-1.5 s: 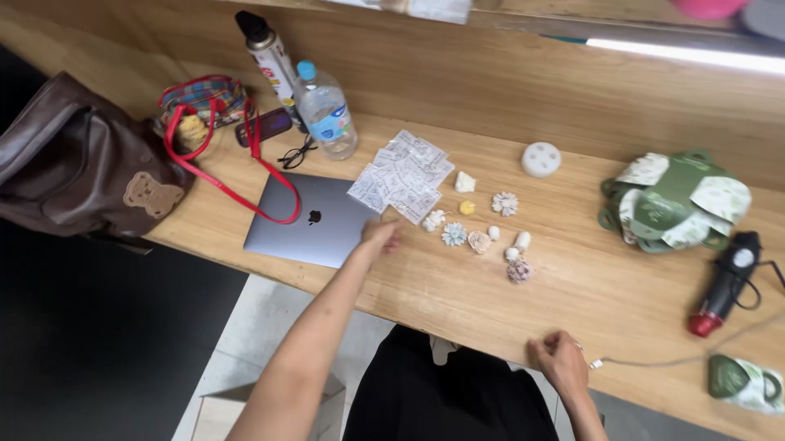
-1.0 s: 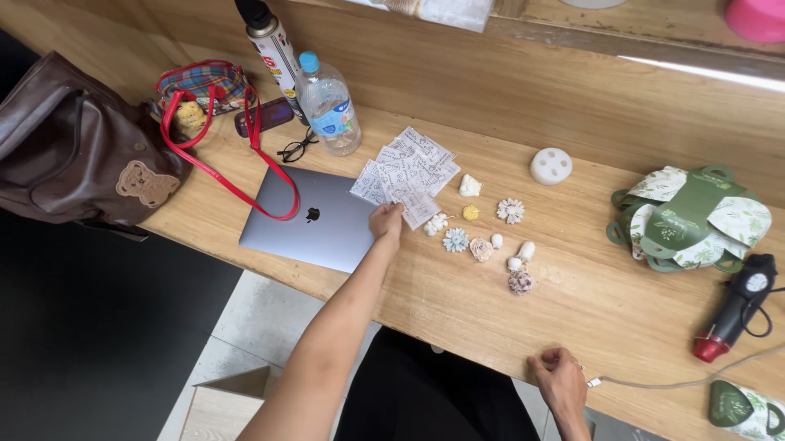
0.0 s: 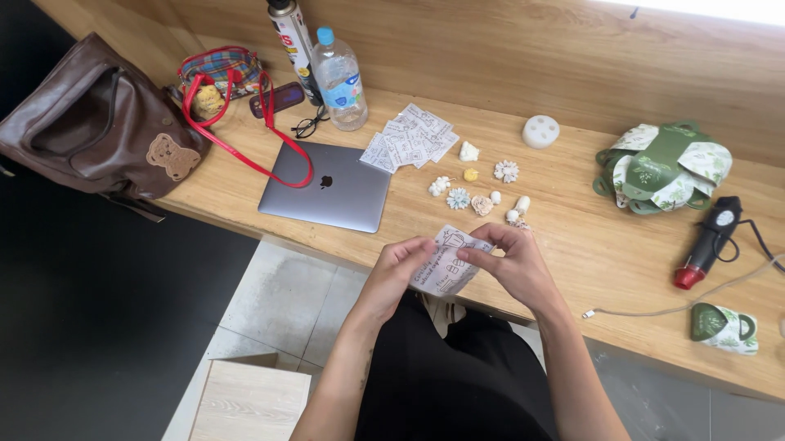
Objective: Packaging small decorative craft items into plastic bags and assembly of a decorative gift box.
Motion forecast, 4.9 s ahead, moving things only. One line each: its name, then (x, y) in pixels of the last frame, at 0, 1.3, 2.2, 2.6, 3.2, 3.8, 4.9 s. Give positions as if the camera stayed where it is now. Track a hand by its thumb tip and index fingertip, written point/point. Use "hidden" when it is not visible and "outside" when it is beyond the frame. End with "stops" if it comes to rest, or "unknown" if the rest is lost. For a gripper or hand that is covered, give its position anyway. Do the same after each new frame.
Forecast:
printed clear plastic bag: (449, 261) (475, 269) (487, 298) (496, 328) (495, 300) (473, 279) (440, 256)
left hand: (436, 249)/(448, 248) (468, 271)/(464, 272) (452, 246)/(439, 256) (489, 278)/(465, 270) (466, 244)/(457, 213) (462, 260)/(457, 262) (434, 255)/(423, 252)
right hand: (459, 256)/(464, 249) (472, 266)/(477, 258) (489, 290)/(482, 264) (507, 294)/(476, 271) (495, 270)/(484, 260) (503, 260)/(493, 258) (477, 254)/(473, 254)

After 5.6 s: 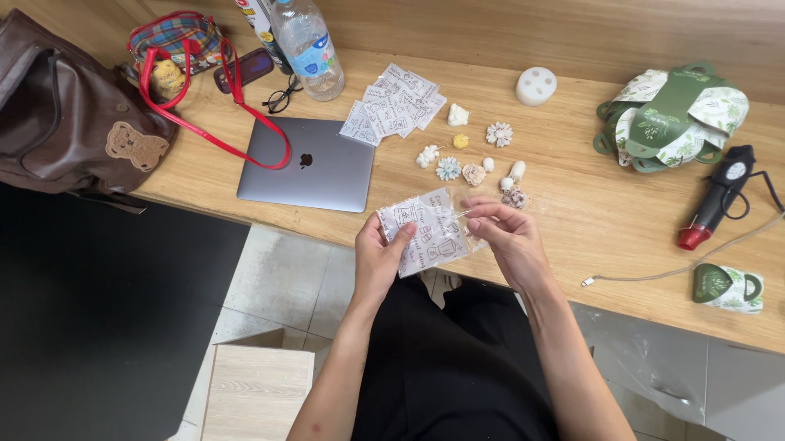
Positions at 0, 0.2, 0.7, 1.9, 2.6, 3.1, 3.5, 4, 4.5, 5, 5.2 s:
printed clear plastic bag: (426, 230) (435, 236) (444, 243) (452, 253) (462, 270) (446, 275) (422, 256) (418, 246) (427, 259) (423, 267) (423, 269)
peach decorative flower: (473, 174) (473, 174) (473, 174) (473, 174) (473, 174) (473, 174) (474, 168) (475, 176) (446, 210) (459, 229) (461, 229)
left hand: (412, 224)/(405, 216) (426, 226)/(365, 191) (467, 276)/(439, 200) (471, 279)/(452, 195) (468, 241)/(470, 203) (452, 243)/(453, 236) (416, 225)/(419, 220) (409, 204)/(411, 204) (422, 205)/(428, 206) (426, 214)/(425, 218) (421, 222)/(418, 220)
right hand: (472, 223)/(468, 214) (470, 225)/(467, 216) (466, 229)/(463, 219) (474, 235)/(463, 227) (477, 227)/(470, 226) (456, 240)/(450, 239) (475, 181)/(481, 169) (473, 195)/(485, 171) (456, 231)/(446, 202) (471, 248)/(454, 210) (475, 248)/(457, 210)

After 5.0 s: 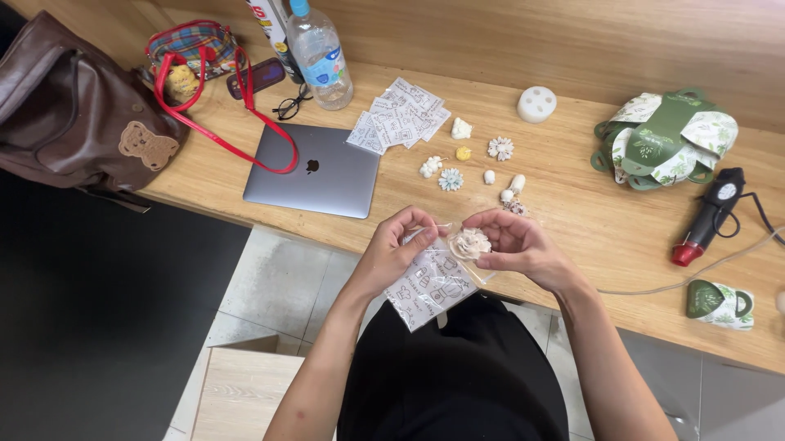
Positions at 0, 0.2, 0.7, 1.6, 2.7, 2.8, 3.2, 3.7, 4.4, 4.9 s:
printed clear plastic bag: (432, 281) (432, 282) (434, 291) (441, 296) (466, 244) (465, 243) (463, 244) (469, 241) (462, 287) (483, 245)
peach decorative flower: (471, 244) (472, 244) (468, 256) (460, 262) (463, 251) (463, 251) (461, 257) (467, 251) (462, 301) (482, 258)
left hand: (437, 228)/(435, 232) (433, 235)/(429, 233) (435, 233)/(431, 237) (447, 234)/(447, 239) (451, 230)/(463, 213) (446, 226)/(456, 209) (434, 221)/(431, 190) (445, 235)/(443, 231) (464, 246)/(466, 245) (468, 248)/(473, 245)
right hand: (480, 263)/(464, 225) (484, 264)/(467, 226) (481, 272)/(462, 230) (481, 267)/(469, 240) (505, 241)/(501, 230) (511, 234)/(509, 225) (506, 236)/(513, 206) (508, 233)/(503, 226) (501, 267)/(483, 240) (507, 248)/(493, 233)

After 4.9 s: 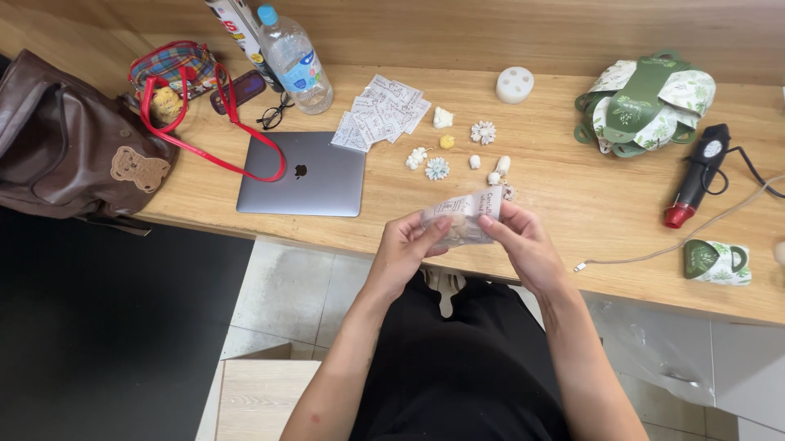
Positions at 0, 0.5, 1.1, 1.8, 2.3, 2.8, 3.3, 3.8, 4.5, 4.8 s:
printed clear plastic bag: (461, 219) (459, 224) (461, 222) (461, 215) (448, 217) (444, 222) (451, 224) (454, 231) (461, 220) (462, 216)
left hand: (446, 223)/(453, 221) (430, 224)/(448, 229) (433, 226)/(444, 229) (439, 237)/(451, 231) (411, 221)/(431, 210) (437, 227)/(448, 220) (433, 218)/(450, 220) (435, 223)/(447, 219) (441, 233)/(448, 225) (443, 228)/(445, 209)
right hand: (484, 218)/(470, 207) (480, 220)/(469, 217) (489, 212)/(476, 206) (489, 214)/(505, 173) (476, 222)/(488, 197) (481, 227)/(474, 222) (480, 233)/(479, 206) (485, 226)/(480, 220) (495, 222)/(488, 222) (496, 213)/(490, 220)

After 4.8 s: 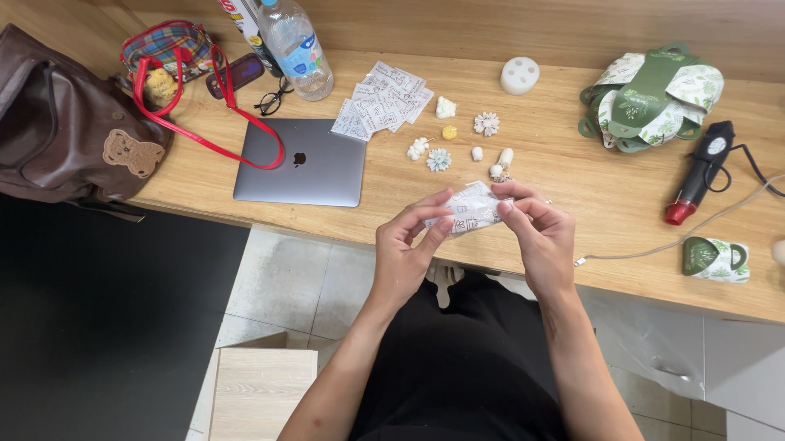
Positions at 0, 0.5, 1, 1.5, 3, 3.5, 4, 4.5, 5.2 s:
printed clear plastic bag: (469, 209) (474, 216) (479, 214) (488, 217) (487, 218) (472, 228) (473, 233) (454, 302) (452, 217)
peach decorative flower: hidden hidden hidden hidden hidden (469, 236) (472, 242) (455, 308) hidden
left hand: (449, 221)/(452, 202) (448, 235)/(449, 239) (453, 225)/(451, 234) (461, 231)/(458, 237) (493, 256)/(488, 207) (451, 222)/(469, 212) (461, 217)/(463, 216) (443, 293)/(447, 295) (443, 217)/(447, 213)
right hand: (503, 208)/(496, 215) (509, 210)/(501, 214) (518, 199)/(508, 196) (530, 197)/(521, 202) (508, 208)/(515, 174) (506, 208)/(500, 195) (488, 218)/(482, 215) (476, 295)/(470, 297) (467, 217)/(463, 218)

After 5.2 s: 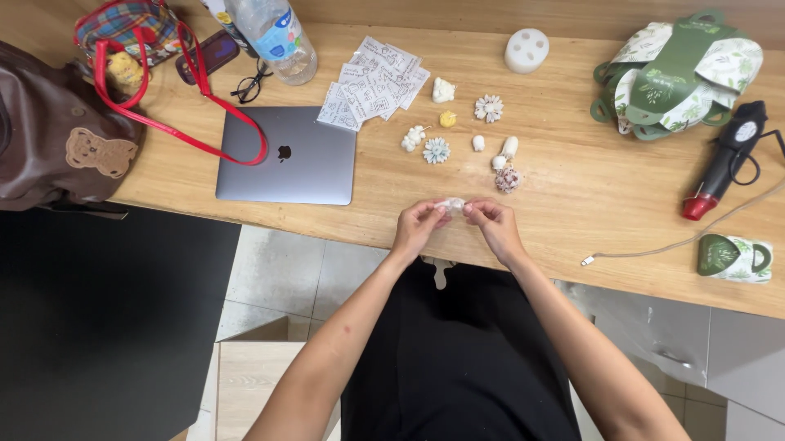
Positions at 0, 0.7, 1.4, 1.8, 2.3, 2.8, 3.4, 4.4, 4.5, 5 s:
printed clear plastic bag: (451, 207) (458, 212) (470, 219) (444, 226) (432, 223) (429, 215) (463, 218) (455, 223) (452, 222) (447, 220)
peach decorative flower: hidden hidden (473, 220) (447, 227) (434, 219) (429, 214) (464, 219) hidden hidden (447, 220)
green and white petal-fold gift box: (681, 69) (681, 69) (681, 69) (681, 69) (703, 35) (516, 179) (460, 216) (451, 221) stops
left hand: (442, 208)/(446, 202) (449, 214)/(452, 206) (458, 207)/(467, 209) (428, 215)/(437, 205) (416, 211)/(425, 204) (407, 205)/(416, 200) (458, 202)/(450, 202) (448, 213)/(442, 198) (444, 214)/(437, 196) (424, 208)/(419, 196)
right hand: (468, 207)/(463, 208) (467, 202)/(468, 210) (484, 199)/(480, 212) (673, 112)/(693, 94) (716, 66)/outside (557, 183)/(540, 190) (488, 214)/(489, 219) (495, 197)/(498, 211) (502, 200)/(502, 212) (510, 219)/(500, 204)

